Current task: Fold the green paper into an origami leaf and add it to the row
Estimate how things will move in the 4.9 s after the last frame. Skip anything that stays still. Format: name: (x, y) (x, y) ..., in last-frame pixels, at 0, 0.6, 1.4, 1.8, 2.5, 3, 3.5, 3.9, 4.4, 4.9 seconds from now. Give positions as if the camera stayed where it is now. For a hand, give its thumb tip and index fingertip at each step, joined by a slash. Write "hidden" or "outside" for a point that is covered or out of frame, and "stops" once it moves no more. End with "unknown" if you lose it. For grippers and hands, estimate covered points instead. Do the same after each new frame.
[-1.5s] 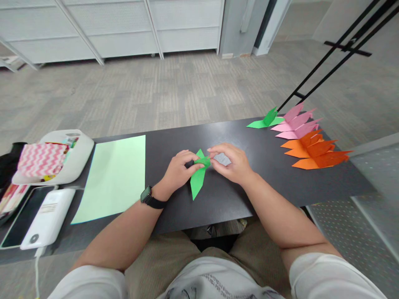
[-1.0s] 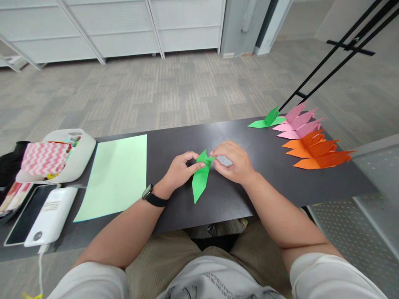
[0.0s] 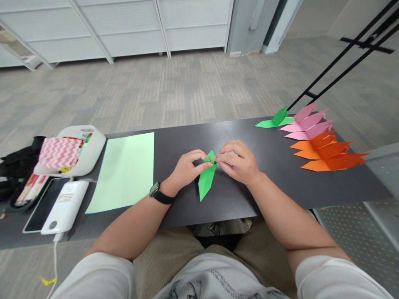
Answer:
green origami figure: (208, 172) (206, 172) (205, 171) (203, 170) (202, 166) (201, 163) (205, 167) stops
left hand: (212, 164)/(208, 165) (214, 164)/(209, 167) (211, 162)/(209, 161) (211, 160)/(209, 157) (210, 161)/(211, 158) (209, 161)/(210, 159) (210, 162)/(211, 160) stops
right hand: (219, 159)/(214, 162) (216, 160)/(215, 163) (215, 160)/(214, 162) (215, 159)/(213, 161) (214, 159)/(213, 158) (213, 160)/(213, 160) (212, 162)/(214, 162) stops

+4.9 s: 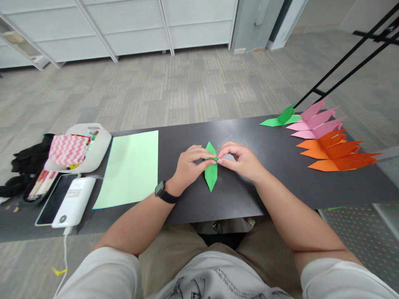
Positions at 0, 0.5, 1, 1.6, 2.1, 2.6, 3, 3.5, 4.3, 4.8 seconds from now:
green origami figure: (211, 168) (210, 170) (208, 170) (210, 173) (207, 172) (210, 171) (211, 167) (214, 157) (213, 159) (212, 155)
left hand: (217, 161)/(216, 160) (217, 160)/(215, 159) (215, 159)/(213, 159) (213, 157)/(210, 158) (209, 154)/(208, 158) (210, 154)/(208, 156) (212, 157)/(209, 144) (208, 156)/(208, 156) (208, 158)/(206, 160) (205, 149)/(207, 148)

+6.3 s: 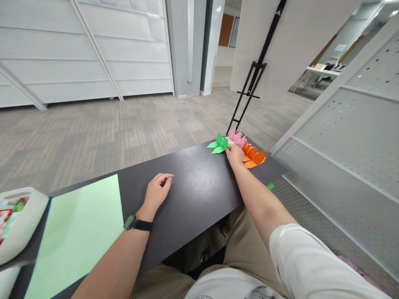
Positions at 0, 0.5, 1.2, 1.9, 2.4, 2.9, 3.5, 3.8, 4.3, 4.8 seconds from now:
left hand: (170, 179)/(173, 179) (171, 180)/(174, 179) (171, 180)/(175, 179) (171, 181)/(175, 180) (172, 181)/(171, 184) (170, 180)/(160, 196) (169, 183)/(161, 197) (157, 182)/(161, 190) (102, 224)/(93, 218) (105, 246)/(98, 237)
right hand: (225, 149)/(226, 149) (226, 149)/(226, 151) (226, 149)/(226, 150) (226, 149)/(226, 149) (235, 147)/(233, 143) (190, 149)/(183, 144) (179, 163)/(175, 163) (180, 161)/(176, 161) (180, 163)/(174, 162) (182, 163)/(178, 162)

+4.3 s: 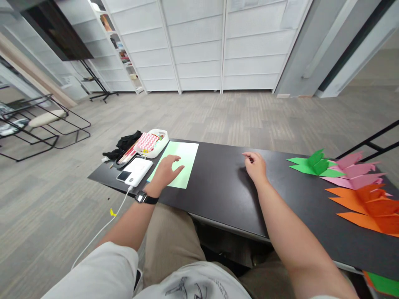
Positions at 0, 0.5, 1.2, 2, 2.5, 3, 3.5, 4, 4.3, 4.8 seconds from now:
light green paper sheet: (179, 164) (175, 163) (174, 147) (232, 162) (238, 154) (240, 152) (238, 153) (240, 153) (241, 156) (243, 168)
left hand: (183, 166)/(181, 160) (178, 180)/(177, 173) (173, 153)/(173, 149) (231, 183)/(233, 178) (232, 171)/(234, 170) (230, 177)/(231, 162) (227, 166)/(226, 167) (225, 164)/(225, 166) (225, 162)/(224, 164) (225, 169)/(226, 161)
right hand: (247, 158)/(242, 155) (250, 159)/(245, 157) (248, 160)/(246, 154) (258, 157)/(267, 149) (243, 161)/(241, 156) (246, 164)/(242, 163) (238, 168)/(239, 171) (242, 165)/(243, 167) (243, 168)/(245, 170) (241, 173)/(242, 172)

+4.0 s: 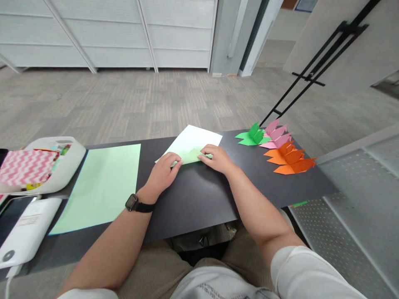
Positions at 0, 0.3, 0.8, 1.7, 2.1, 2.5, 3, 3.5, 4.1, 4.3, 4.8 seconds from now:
light green paper sheet: (193, 145) (196, 148) (202, 161) (204, 164) (205, 168) (202, 169) (201, 169) (203, 167) (208, 166) stops
left hand: (180, 162)/(181, 164) (179, 161)/(179, 163) (182, 168)/(181, 157) (186, 167)/(183, 162) (184, 170)/(184, 161) (194, 186)/(201, 175) (203, 201)/(202, 182) (206, 198)/(204, 178) stops
right hand: (199, 157)/(201, 159) (201, 160)/(203, 161) (201, 167)/(201, 164) (207, 158)/(204, 152) (208, 159)/(204, 153) (207, 162)/(202, 155) (207, 163)/(201, 151) (204, 163)/(199, 159) (204, 166)/(200, 163) stops

